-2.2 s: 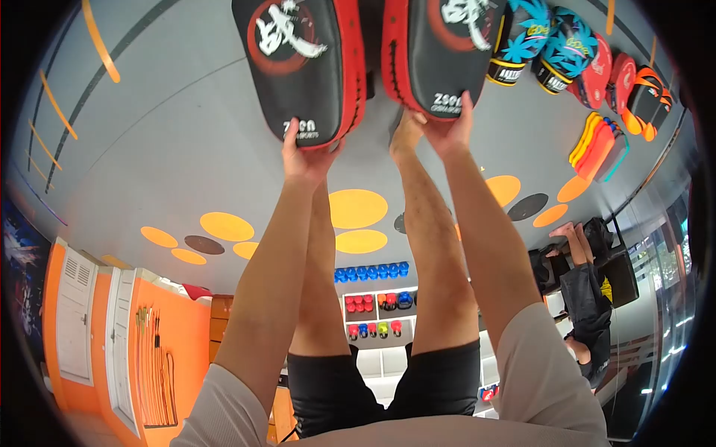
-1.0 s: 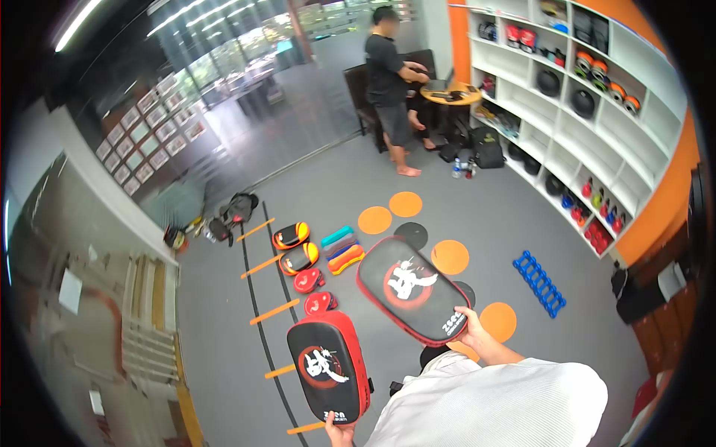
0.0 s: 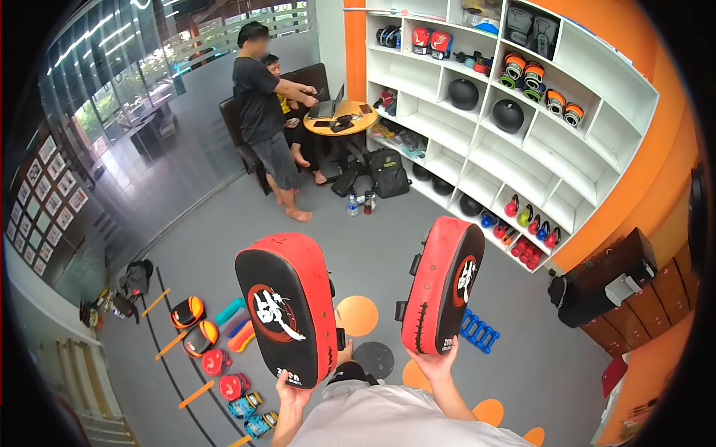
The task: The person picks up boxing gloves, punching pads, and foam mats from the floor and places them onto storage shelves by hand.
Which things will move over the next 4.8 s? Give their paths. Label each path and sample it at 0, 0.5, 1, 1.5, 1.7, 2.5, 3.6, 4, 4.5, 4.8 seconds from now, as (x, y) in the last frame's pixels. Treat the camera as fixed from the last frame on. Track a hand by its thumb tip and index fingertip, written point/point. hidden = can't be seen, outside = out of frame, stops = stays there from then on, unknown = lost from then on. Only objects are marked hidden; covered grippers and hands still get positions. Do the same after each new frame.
black and red kick pad: (286, 307) (321, 223) (362, 187) (379, 155) (384, 142) (395, 105) (395, 76) (402, 76) (411, 70) (407, 71)
black and red kick pad: (444, 286) (417, 250) (430, 202) (428, 154) (430, 144) (426, 89) (411, 76) (419, 79) (426, 76) (422, 74)
left hand: (284, 370)/(297, 355) (301, 252)/(309, 260) (346, 201)/(349, 216) (367, 162)/(368, 175) (373, 149)/(375, 161) (397, 110)/(387, 116) (402, 84)/(389, 86) (405, 85)/(391, 82) (414, 77)/(402, 70) (413, 77)/(400, 73)
right hand: (458, 336)/(431, 323) (439, 272)/(424, 276) (445, 213)/(431, 220) (445, 162)/(439, 171) (446, 152)/(440, 160) (432, 101)/(446, 96) (410, 92)/(417, 83) (411, 90)/(422, 85) (419, 81)/(431, 80) (418, 79)/(428, 76)

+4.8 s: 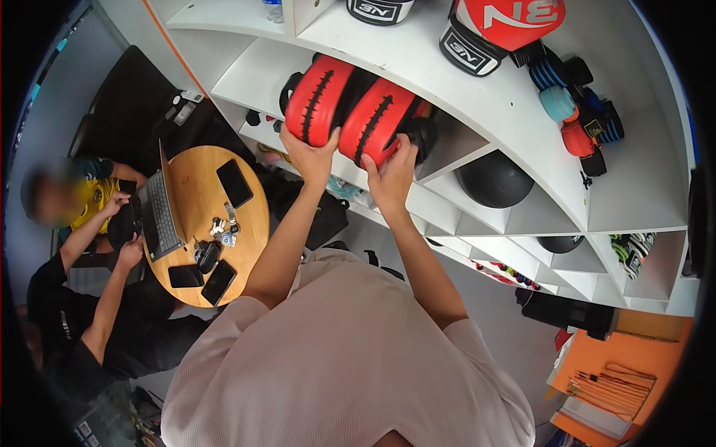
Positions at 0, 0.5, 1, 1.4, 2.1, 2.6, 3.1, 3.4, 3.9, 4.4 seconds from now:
black and red kick pad: (318, 101) (344, 107) (349, 113) (252, 74) (238, 68) (238, 67) (246, 64) (225, 62) (221, 57) (216, 71)
black and red kick pad: (379, 123) (404, 135) (409, 135) (402, 130) (400, 127) (371, 110) (334, 98) (330, 100) (264, 71) (259, 76)
left hand: (342, 130)/(293, 117) (364, 145)/(321, 122) (357, 156)/(321, 130) (267, 105)/(232, 102) (220, 83)/(212, 103) (210, 90)/(218, 110) (228, 85)/(221, 103) (235, 88)/(197, 91) (229, 91)/(190, 92) (262, 145)/(242, 137)
right hand: (368, 157)/(404, 137) (402, 170)/(430, 154) (384, 166)/(426, 150) (385, 160)/(424, 142) (384, 166)/(428, 146) (401, 157)/(401, 135) (363, 139)/(372, 119) (341, 140)/(367, 116) (236, 107)/(269, 89) (247, 125)/(288, 89)

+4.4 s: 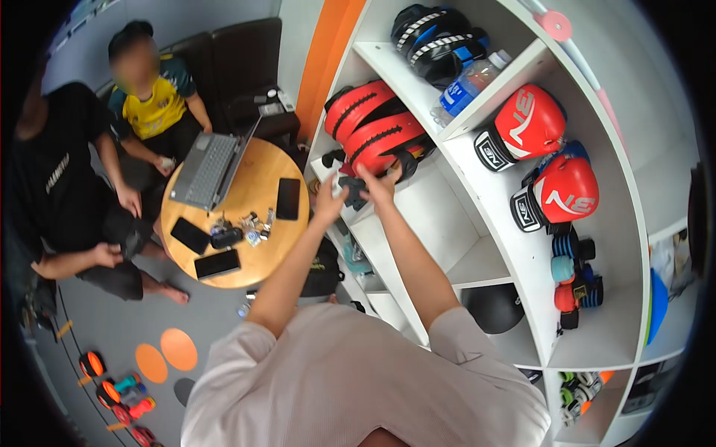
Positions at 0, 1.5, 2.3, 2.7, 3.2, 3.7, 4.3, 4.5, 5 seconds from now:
left hand: (346, 189)/(334, 172) outside outside outside outside outside outside outside unknown
right hand: (358, 170)/(394, 165) outside outside outside outside outside outside outside unknown

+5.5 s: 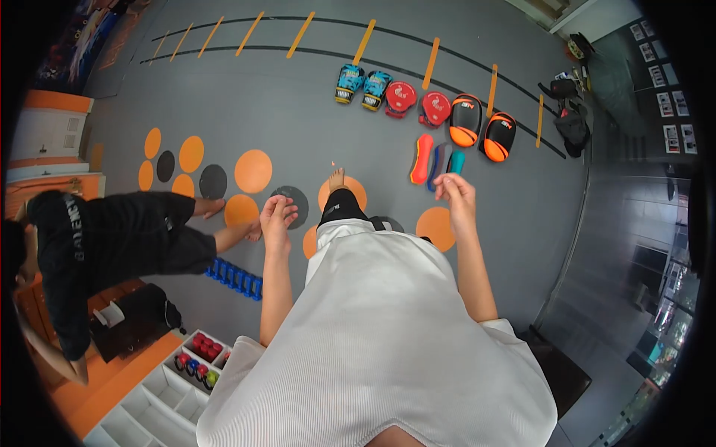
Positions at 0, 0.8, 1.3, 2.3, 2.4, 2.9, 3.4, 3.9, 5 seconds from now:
blue leaf-print boxing glove: (349, 83) (349, 83) (349, 83) (311, 8) outside outside outside outside (398, 379)
blue leaf-print boxing glove: (375, 89) (375, 89) (375, 89) (374, 34) (381, 5) outside (425, 7) (270, 92) (308, 336)
left hand: (282, 196)/(284, 197) (312, 105)/(311, 107) (345, 87)/(333, 85) (341, 1)/(353, 7) outside outside outside outside (404, 395)/(399, 385)
right hand: (447, 179)/(436, 183) (348, 92)/(345, 96) (379, 86)/(383, 95) (399, 32)/(382, 29) (408, 1)/outside outside outside (266, 84)/(284, 93) (281, 353)/(295, 359)

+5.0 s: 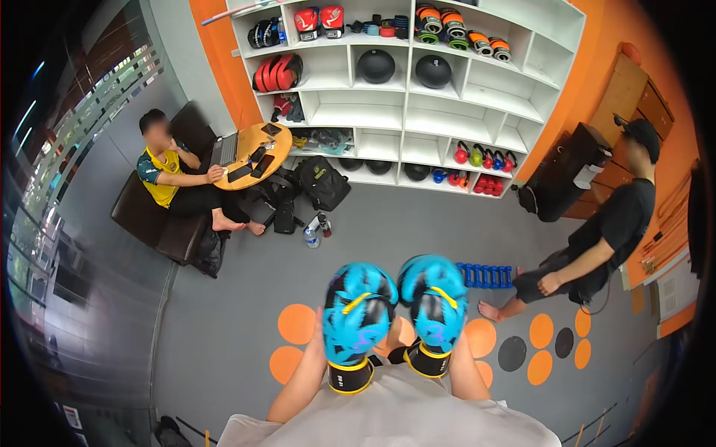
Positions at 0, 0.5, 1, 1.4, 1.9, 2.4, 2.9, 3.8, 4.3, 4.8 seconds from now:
blue leaf-print boxing glove: (357, 322) (309, 220) (334, 148) (325, 125) (321, 111) (321, 83) (314, 85) (313, 79) stops
blue leaf-print boxing glove: (432, 310) (448, 184) (387, 142) (377, 125) (370, 109) (358, 98) (334, 82) stops
left hand: (343, 300)/(348, 303) (314, 214)/(322, 216) (318, 137)/(330, 138) (309, 118)/(318, 123) (316, 100)/(310, 109) (321, 73)/(312, 77) (310, 72)/(303, 75) (320, 75)/(310, 67) (321, 78)/(311, 68) (343, 188)/(342, 188)
right hand: (458, 297)/(440, 285) (433, 178)/(427, 174) (388, 137)/(372, 143) (386, 112)/(377, 118) (380, 95)/(373, 103) (368, 84)/(363, 89) (339, 68)/(341, 73) (329, 82)/(332, 68) (327, 82)/(332, 67) (335, 108)/(327, 102)

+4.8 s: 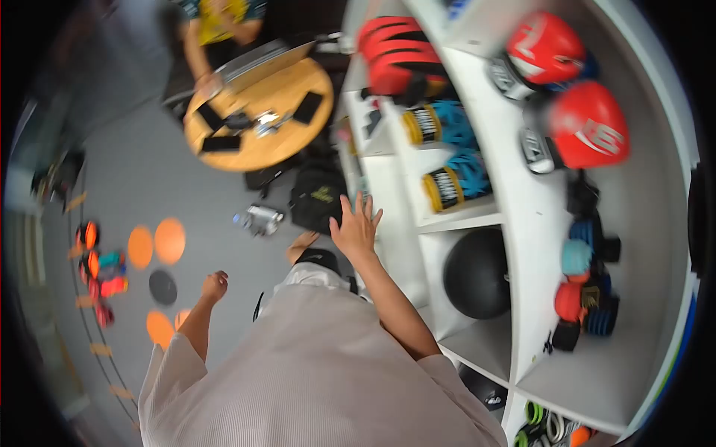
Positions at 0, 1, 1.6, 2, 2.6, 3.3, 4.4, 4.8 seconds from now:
red focus mitt: (103, 315) (103, 315) (103, 315) (103, 315) (103, 315) (103, 315) (53, 336) (40, 328)
red focus mitt: hidden (95, 288) (95, 288) (95, 288) (95, 288) (95, 288) (37, 302) hidden
left hand: (222, 282)/(225, 278) (183, 398)/(185, 396) (133, 386)/(134, 382) (108, 378)/(110, 375) (83, 346)/(84, 344) (105, 317)/(109, 316) (50, 346)/(51, 341) unknown
right hand: (333, 222)/(347, 196) (206, 305)/(207, 303) (150, 302)/(153, 294) (67, 326)/(69, 328) (63, 306)/(66, 307) (97, 285)/(103, 286) (38, 303)/(41, 299) unknown

